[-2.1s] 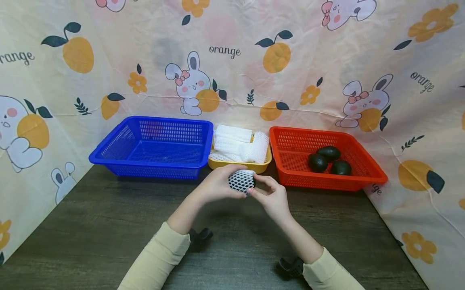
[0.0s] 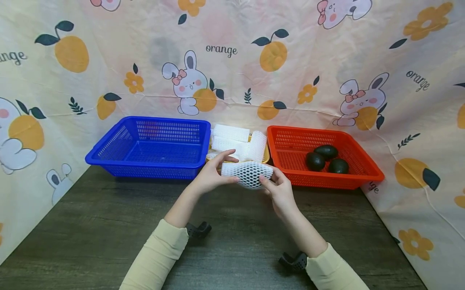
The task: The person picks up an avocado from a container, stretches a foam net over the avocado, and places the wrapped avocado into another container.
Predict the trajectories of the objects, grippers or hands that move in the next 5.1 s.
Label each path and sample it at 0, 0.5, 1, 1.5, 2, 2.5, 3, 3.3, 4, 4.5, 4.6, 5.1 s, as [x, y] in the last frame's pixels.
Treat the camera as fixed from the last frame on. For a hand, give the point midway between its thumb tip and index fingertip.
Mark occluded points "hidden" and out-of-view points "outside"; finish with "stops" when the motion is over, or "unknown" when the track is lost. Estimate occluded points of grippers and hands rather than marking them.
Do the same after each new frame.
avocado in white foam net: [248, 174] [249, 174] [248, 175] [247, 174] [247, 174] [245, 175] [243, 177] [242, 177] [241, 176] [239, 175] [238, 175] [230, 173]
left hand: [237, 165] [237, 167] [237, 172] [236, 172] [235, 171] [236, 172] [238, 176] [238, 177] [236, 176] [235, 175] [234, 175] [223, 173]

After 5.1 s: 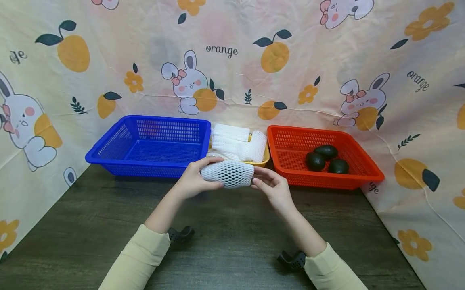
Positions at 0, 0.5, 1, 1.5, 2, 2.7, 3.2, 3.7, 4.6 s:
avocado in white foam net: [230, 173] [214, 166] [196, 157] [181, 146] [172, 142] [170, 138] [173, 141] [178, 144] [187, 154]
left hand: [223, 173] [207, 165] [190, 157] [174, 147] [164, 142] [164, 137] [166, 139] [171, 142] [183, 149]
right hand: [253, 175] [248, 173] [240, 171] [244, 167] [247, 166] stops

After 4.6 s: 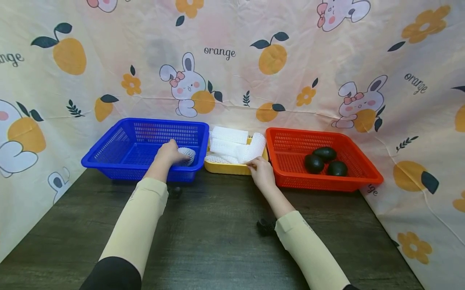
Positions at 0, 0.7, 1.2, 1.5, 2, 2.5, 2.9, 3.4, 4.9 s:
left hand: [181, 151] [184, 157] [186, 158] [186, 156] [186, 156] [186, 154] [186, 156] [186, 156] [215, 148]
right hand: [247, 166] [247, 166] [247, 166] [247, 166] [247, 166] [247, 166] [247, 166] [247, 167] [262, 156]

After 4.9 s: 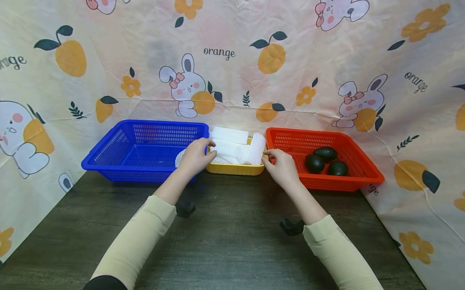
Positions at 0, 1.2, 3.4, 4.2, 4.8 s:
left hand: [215, 149] [230, 166] stops
right hand: [263, 156] [308, 151] [314, 161] [315, 159] [316, 154]

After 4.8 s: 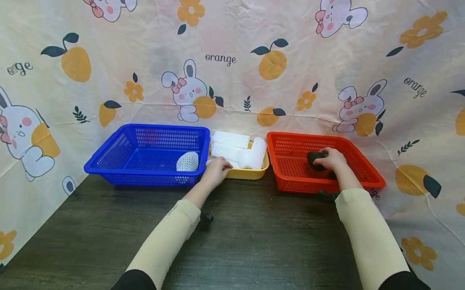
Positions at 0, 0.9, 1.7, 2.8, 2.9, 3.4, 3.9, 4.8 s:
dark green avocado: [316, 161] [318, 154] [305, 151] [276, 173] [275, 175] [266, 192] [259, 200] [254, 207]
right hand: [317, 157] [318, 149] [306, 149] [278, 174] [277, 176] [268, 193] [260, 202] [254, 209]

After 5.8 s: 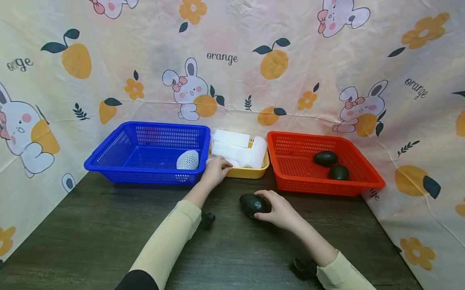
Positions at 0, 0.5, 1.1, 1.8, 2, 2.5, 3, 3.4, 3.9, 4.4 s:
left hand: [232, 168] [231, 168] [231, 168] [232, 169] [232, 168] [235, 162] [241, 157] [244, 155] [247, 157] [246, 158]
right hand: [253, 206] [253, 204] [253, 204] [254, 200] [255, 195] [256, 175] [258, 154] stops

